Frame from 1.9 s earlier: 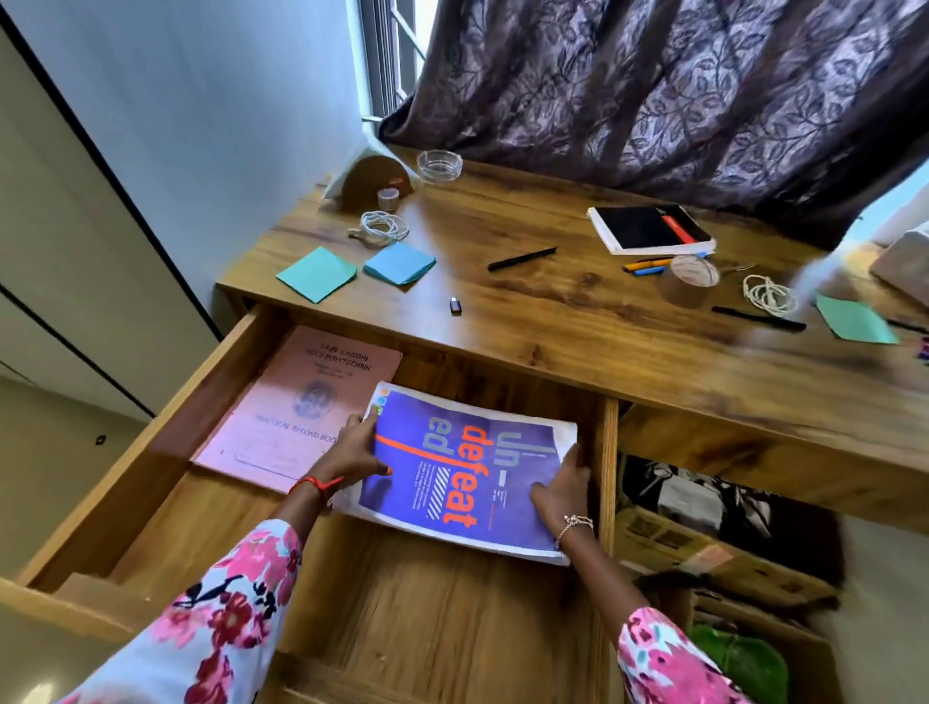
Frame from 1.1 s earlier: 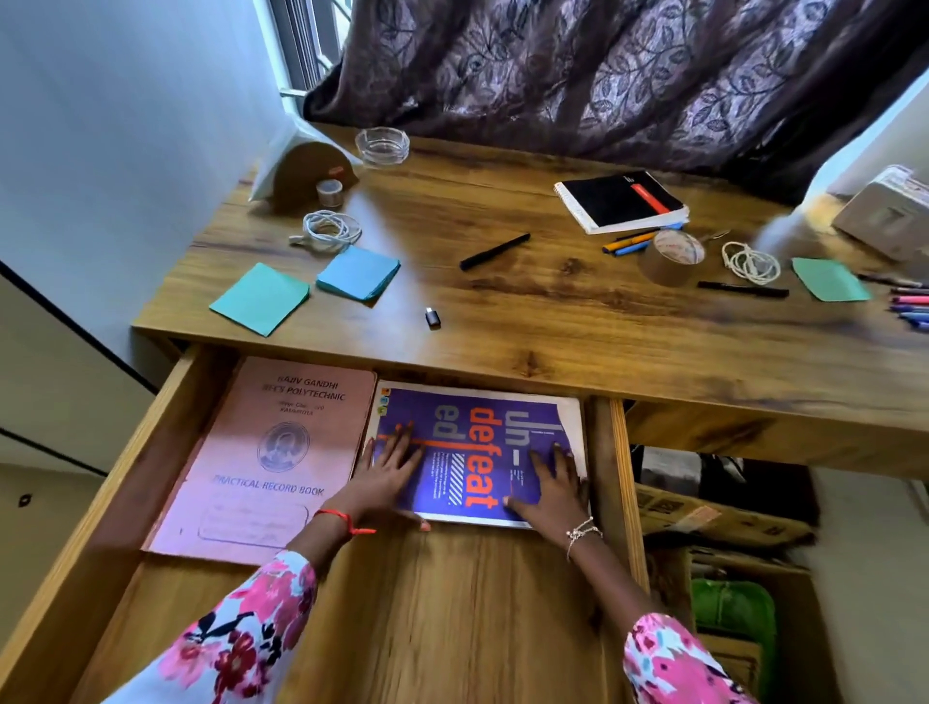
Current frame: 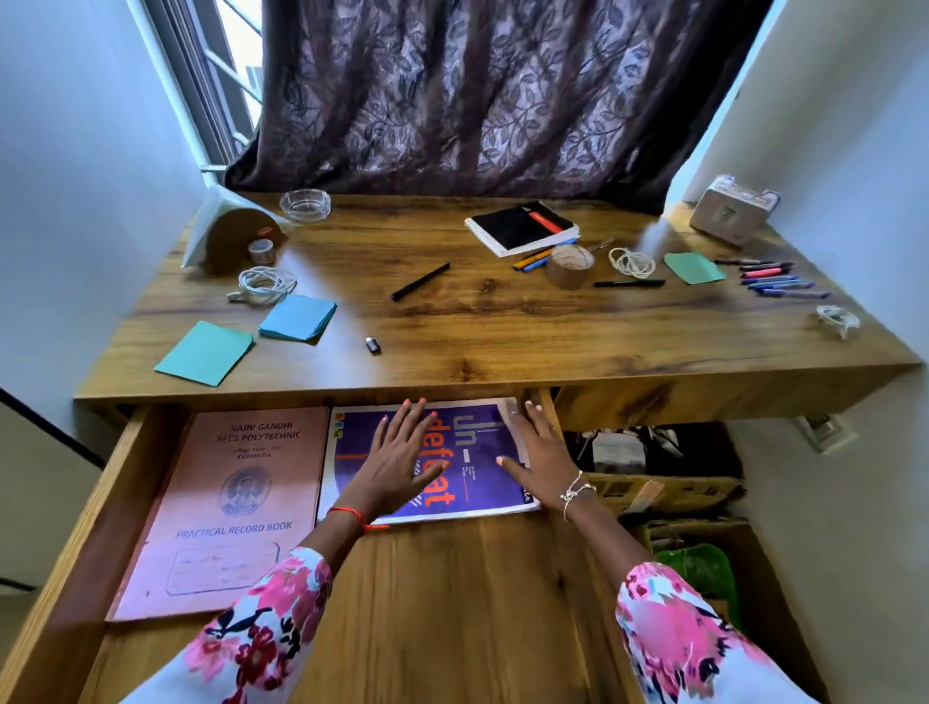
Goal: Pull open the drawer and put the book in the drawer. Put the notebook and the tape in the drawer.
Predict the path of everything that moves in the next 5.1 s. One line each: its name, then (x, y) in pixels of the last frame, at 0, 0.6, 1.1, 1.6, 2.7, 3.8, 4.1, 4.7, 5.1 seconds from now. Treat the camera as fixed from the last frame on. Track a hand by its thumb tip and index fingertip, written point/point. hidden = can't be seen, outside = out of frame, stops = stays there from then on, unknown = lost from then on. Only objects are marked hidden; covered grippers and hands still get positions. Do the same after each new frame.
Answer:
black spiral notebook: (521, 228) (521, 228) (521, 228) (521, 228) (520, 204) (502, 311) (493, 456) (507, 598) (529, 601)
left hand: (449, 458)/(432, 407) (612, 390)/(587, 349) (609, 335)/(586, 307) (531, 255)/(510, 245) (492, 212)/(471, 209) (473, 366)/(460, 357) (482, 562)/(464, 555) (492, 686)/(480, 683) (473, 673)/(463, 658)
right hand: (499, 454)/(514, 403) (673, 403)/(672, 362) (692, 339)/(686, 315) (623, 241)/(620, 234) (552, 209)/(566, 208) (515, 283)/(495, 265) (491, 398)/(468, 392) (496, 528)/(477, 511) (500, 536)/(469, 503)

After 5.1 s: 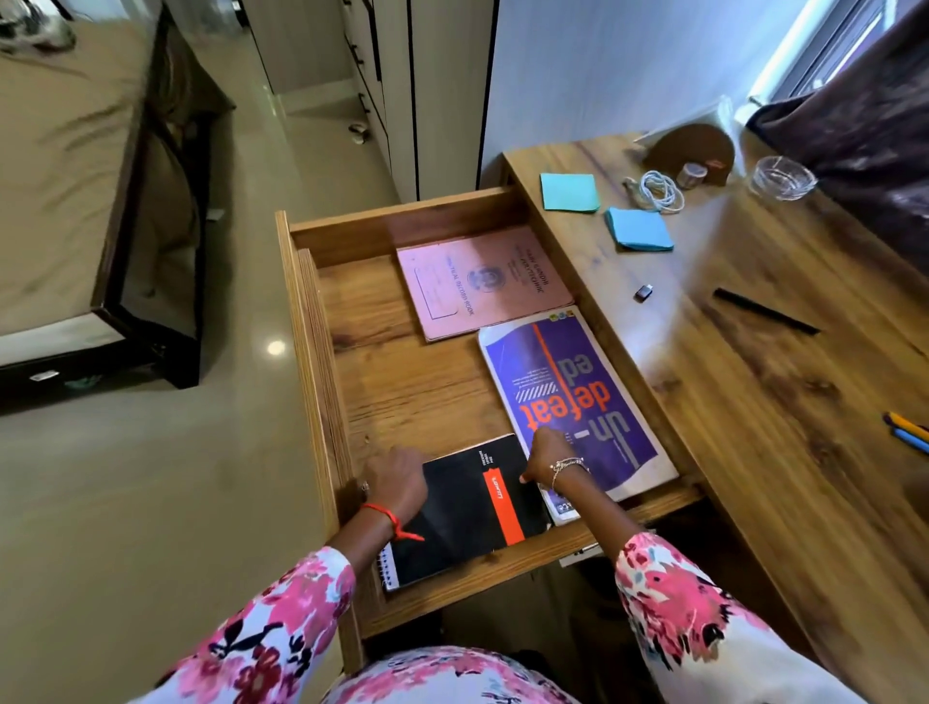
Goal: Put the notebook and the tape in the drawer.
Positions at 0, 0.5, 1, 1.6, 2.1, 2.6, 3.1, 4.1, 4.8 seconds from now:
roll of clear tape: outside outside outside outside outside (624, 329) (463, 393) stops
left hand: (400, 466)/(411, 463) (433, 487)/(416, 445) (622, 359)/(617, 327) (828, 464)/(827, 402) (813, 464)/(818, 401) (534, 391)/(504, 334) (380, 407)/(350, 354) (648, 340)/(616, 275) (620, 345)/(582, 282)
right hand: (515, 483)/(535, 448) (518, 478)/(534, 449) (687, 359)/(687, 364) outside (918, 456)/outside (597, 346)/(649, 306) (445, 417)/(471, 357) (671, 303)/(680, 282) (623, 296)/(628, 274)

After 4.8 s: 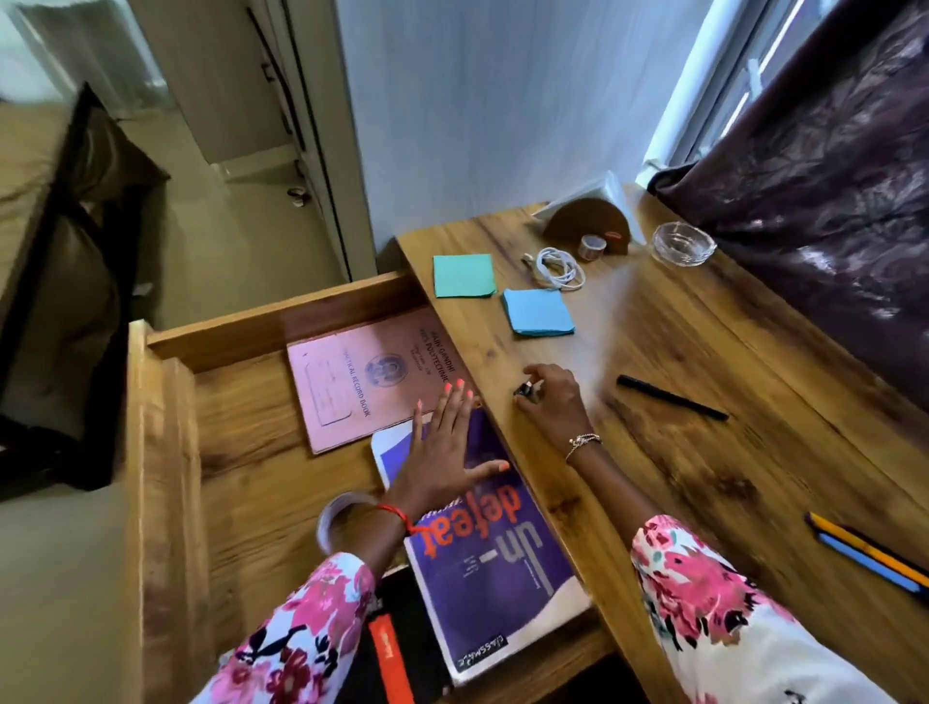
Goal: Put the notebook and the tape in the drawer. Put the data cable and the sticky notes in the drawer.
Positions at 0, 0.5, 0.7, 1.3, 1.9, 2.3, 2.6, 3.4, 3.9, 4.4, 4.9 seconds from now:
small black USB adapter: (528, 389) (276, 537) (259, 581) hidden hidden hidden hidden hidden hidden (263, 585) (263, 585)
coiled white data cable: outside outside outside outside outside outside outside outside outside (536, 439) (257, 493)
left hand: (510, 461)/(469, 384) (229, 515)/(184, 462) (211, 533)/(173, 483) (389, 444)/(369, 393) (642, 453)/(633, 397) (736, 533)/(724, 469) (910, 668)/(889, 575) outside outside (457, 592)/(463, 536) (190, 531)/(183, 475)
right hand: (518, 395)/(523, 368) (278, 541)/(263, 505) (262, 582)/(246, 550) (424, 509)/(425, 482) (782, 497)/(771, 488) (876, 549)/(866, 540) outside outside outside (563, 453)/(564, 443) (295, 488)/(293, 484)

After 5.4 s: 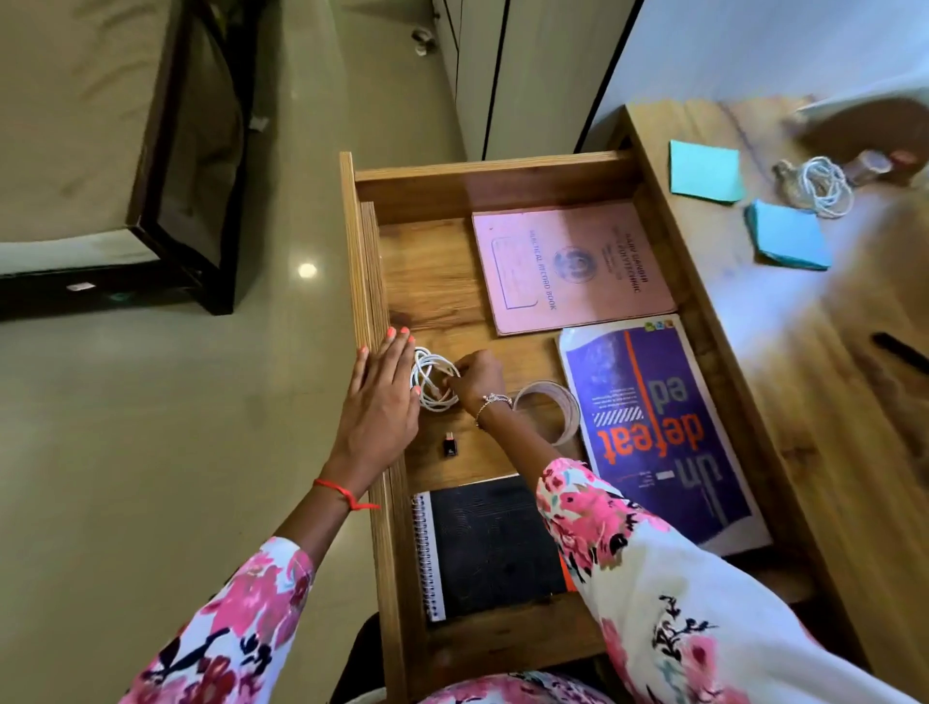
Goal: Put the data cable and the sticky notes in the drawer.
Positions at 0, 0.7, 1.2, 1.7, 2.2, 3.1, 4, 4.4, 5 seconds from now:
green sticky note pad: outside outside outside outside outside (502, 307) (443, 308) (439, 305) (415, 258)
left hand: (413, 380)/(409, 329) (848, 480)/(874, 406) outside outside outside (449, 341)/(437, 289) (419, 346)/(405, 300) (424, 346)/(408, 301) (423, 351)/(407, 308)
right hand: (444, 382)/(452, 385) outside outside outside outside (540, 332)/(541, 323) (464, 327)/(478, 313) (446, 323)/(439, 308) (411, 287)/(411, 262)

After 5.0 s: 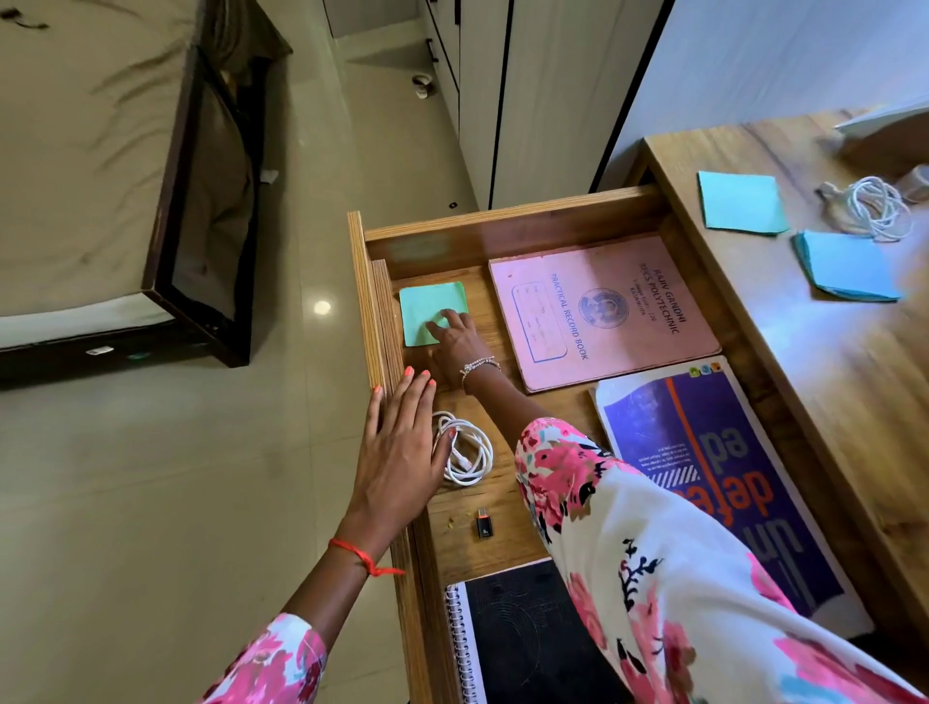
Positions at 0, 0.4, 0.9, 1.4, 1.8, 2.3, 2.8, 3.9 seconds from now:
green sticky note pad: (742, 202) (742, 202) (742, 202) (734, 194) (645, 194) (499, 372) (477, 377) (458, 377)
left hand: (449, 423)/(429, 376) (481, 400)/(450, 350) (680, 275)/(654, 237) (735, 262)/(698, 220) (597, 290)/(566, 249) (415, 365)/(396, 320) (418, 378)/(399, 330) (423, 377)/(399, 332)
right hand: (430, 345)/(429, 317) (520, 303)/(519, 283) (745, 224)/(766, 203) (762, 205)/(767, 199) (677, 211)/(689, 197) (530, 378)/(531, 365) (508, 385)/(508, 368) (457, 393)/(457, 365)

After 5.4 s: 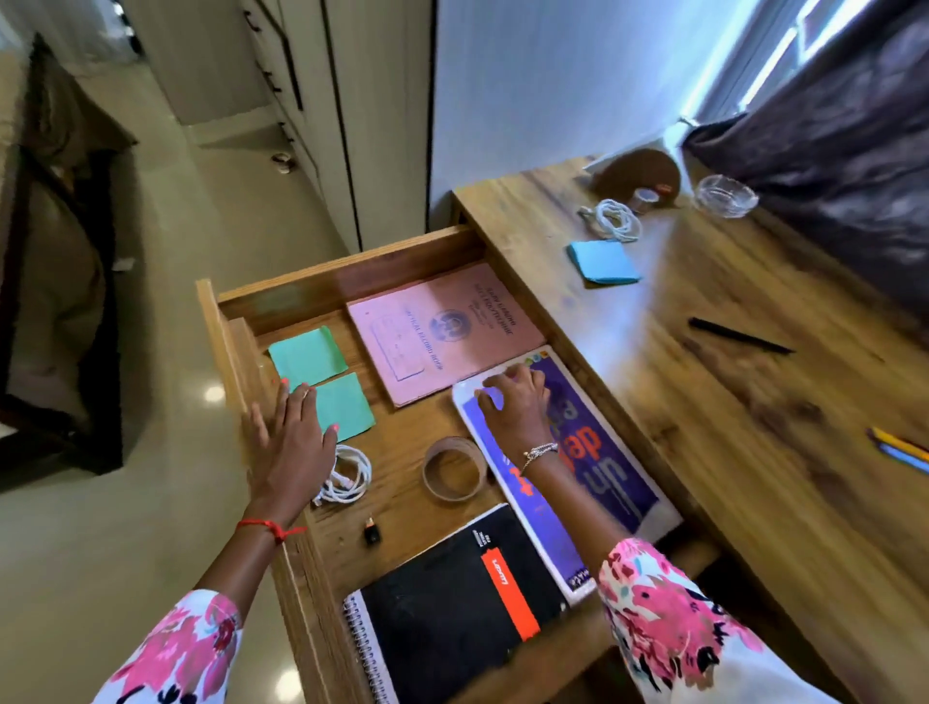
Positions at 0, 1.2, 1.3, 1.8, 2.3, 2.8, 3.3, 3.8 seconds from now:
blue sticky note pad: (604, 261) (604, 261) (604, 261) (599, 260) (589, 279) (425, 385) (421, 418) (426, 428)
left hand: (330, 422)/(309, 385) (430, 416)/(413, 380) (439, 404)/(421, 366) (453, 372)/(438, 338) (395, 394)/(379, 366) (349, 409)/(332, 378) (336, 431)/(321, 397) (338, 433)/(323, 402)
right hand: (482, 391)/(487, 385) (520, 382)/(523, 356) (539, 355)/(548, 320) (600, 268)/(631, 263) (597, 288)/(620, 282) (457, 391)/(464, 377) (446, 422)/(453, 408) (460, 424)/(462, 410)

